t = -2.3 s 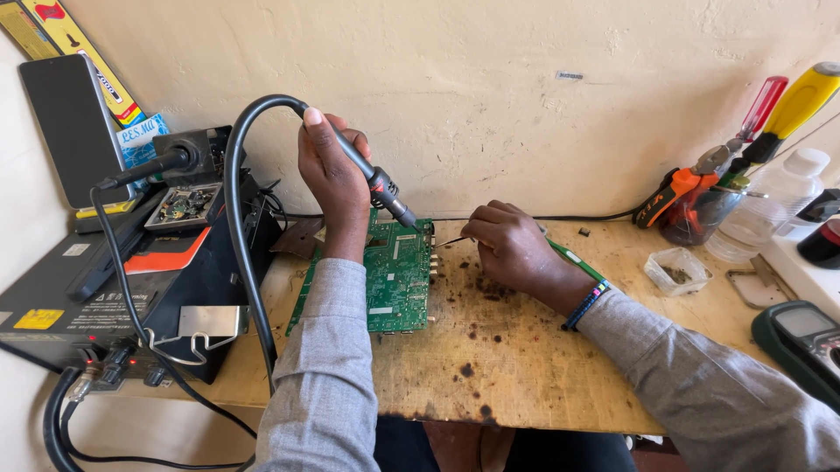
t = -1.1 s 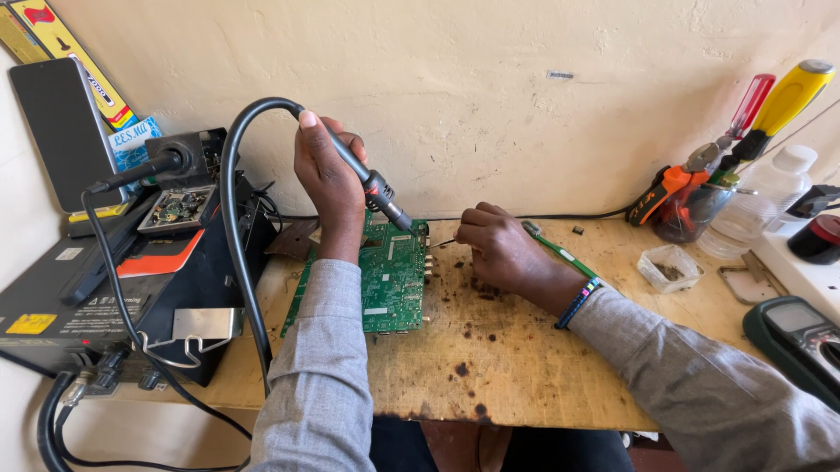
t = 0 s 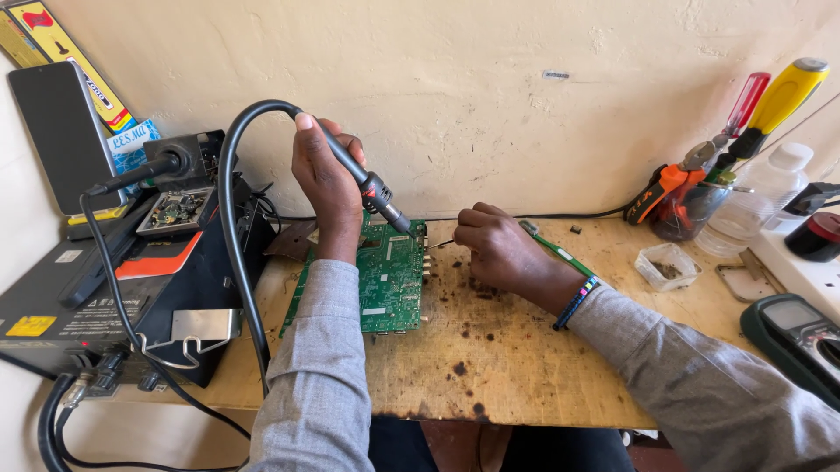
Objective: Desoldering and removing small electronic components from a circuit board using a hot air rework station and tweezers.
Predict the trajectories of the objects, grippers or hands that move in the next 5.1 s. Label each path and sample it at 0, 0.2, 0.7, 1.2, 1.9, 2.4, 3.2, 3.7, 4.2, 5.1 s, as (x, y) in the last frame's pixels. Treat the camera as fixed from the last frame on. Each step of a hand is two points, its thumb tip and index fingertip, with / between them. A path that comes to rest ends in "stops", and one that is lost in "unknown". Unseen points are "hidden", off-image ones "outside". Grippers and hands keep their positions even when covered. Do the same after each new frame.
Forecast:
metal tweezers: (451, 241) (453, 241) (452, 240) (452, 241) (464, 232) (469, 238) (472, 237) (467, 245) (459, 243) (458, 245)
right hand: (483, 238)/(450, 244) (485, 238)/(447, 244) (483, 235)/(445, 242) (481, 234)/(442, 239) (481, 228)/(458, 233) (479, 240)/(467, 234) (481, 243)/(474, 232) (477, 244)/(467, 238) (469, 240)/(460, 238) (463, 235)/(454, 234)

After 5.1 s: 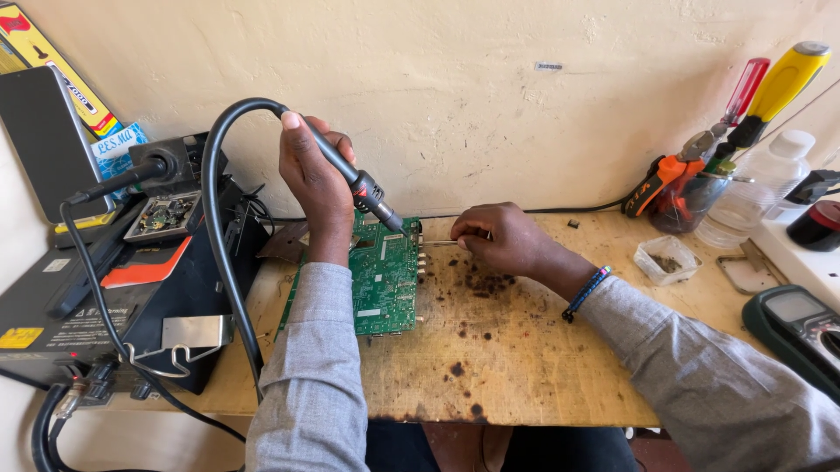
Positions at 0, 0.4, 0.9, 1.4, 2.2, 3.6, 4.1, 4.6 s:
right hand: (459, 232)/(450, 232) (457, 235)/(450, 238) (457, 234)/(451, 238) (456, 238)/(451, 242) (462, 246)/(439, 243) (473, 250)/(439, 250) stops

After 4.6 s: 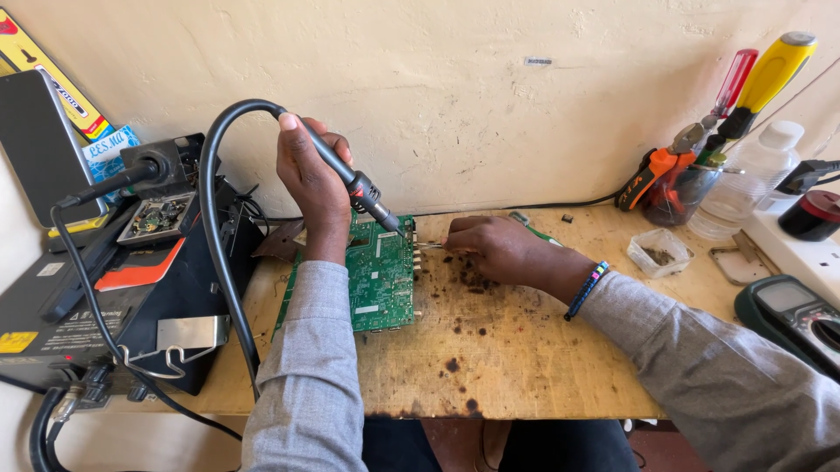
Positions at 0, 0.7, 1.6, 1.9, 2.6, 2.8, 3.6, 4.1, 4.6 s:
metal tweezers: (445, 245) (444, 244) (475, 201) (463, 224) (468, 217) (464, 221) (449, 234) stops
right hand: (469, 246)/(438, 252) (474, 247)/(440, 251) (485, 200)/(477, 199) (470, 222)/(467, 220) (476, 214)/(471, 212) (473, 216)/(468, 215) (453, 227)/(454, 236) (452, 229)/(453, 239) (453, 233)/(457, 245)

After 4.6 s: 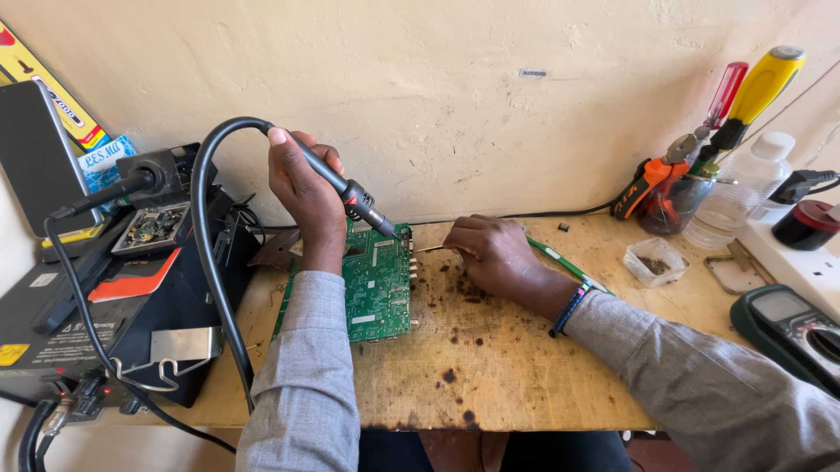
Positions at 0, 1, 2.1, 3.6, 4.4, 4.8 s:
metal tweezers: (444, 246) (443, 247) (449, 241) (453, 230) (473, 200) (464, 218)
right hand: (450, 242)/(454, 254) (455, 242)/(449, 257) (459, 239)/(446, 237) (461, 224)/(464, 227) (489, 199)/(488, 205) (474, 212)/(474, 217)

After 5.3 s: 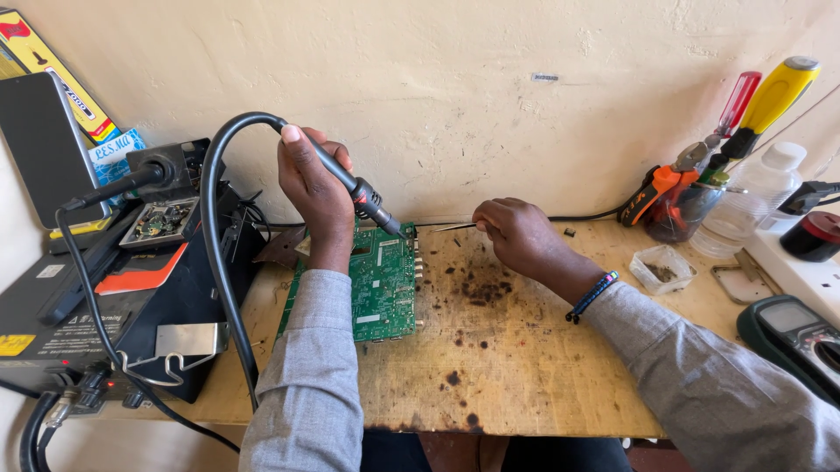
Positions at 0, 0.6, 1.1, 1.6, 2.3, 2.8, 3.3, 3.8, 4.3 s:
black hot air gun: (345, 180) (346, 179) (346, 178) (346, 179) (347, 179) (346, 180) (352, 170) (380, 162) (390, 161)
metal tweezers: (469, 226) (461, 235) (457, 239) stops
left hand: (289, 133)/(325, 137) (287, 133)/(326, 137) (288, 133)/(325, 137) (289, 132)/(327, 138) (287, 135)/(325, 140) (287, 134)/(325, 140) (304, 121)/(338, 130) (352, 101)/(379, 123) (369, 99)/(392, 120)
right hand: (479, 218)/(478, 224) (472, 231)/(473, 237) (469, 234)/(468, 239) (469, 238)/(464, 245) (479, 246)/(462, 251) (481, 244)/(461, 253) (484, 244)/(460, 252) (478, 242)/(464, 253) (477, 242)/(463, 252)

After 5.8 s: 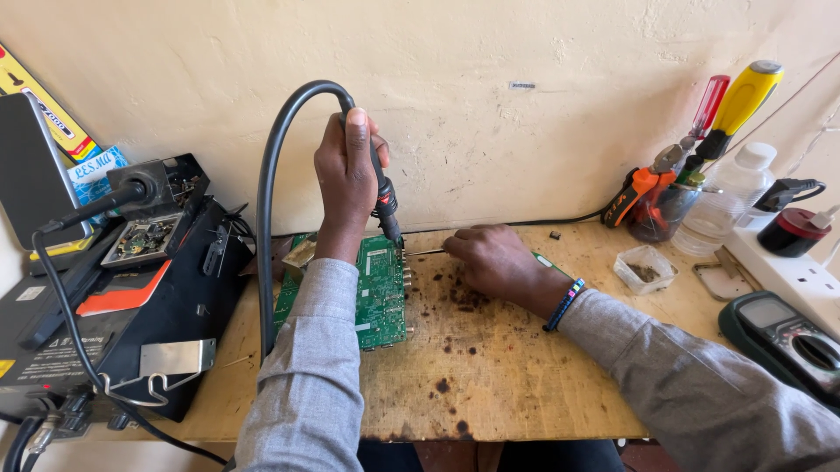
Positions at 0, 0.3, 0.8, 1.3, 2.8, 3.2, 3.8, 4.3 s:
left hand: (355, 114)/(378, 133) (350, 113)/(374, 133) (349, 114)/(373, 135) (347, 116)/(371, 136) (337, 116)/(362, 132) (335, 117)/(362, 133) (332, 118)/(359, 132) (323, 116)/(353, 130)

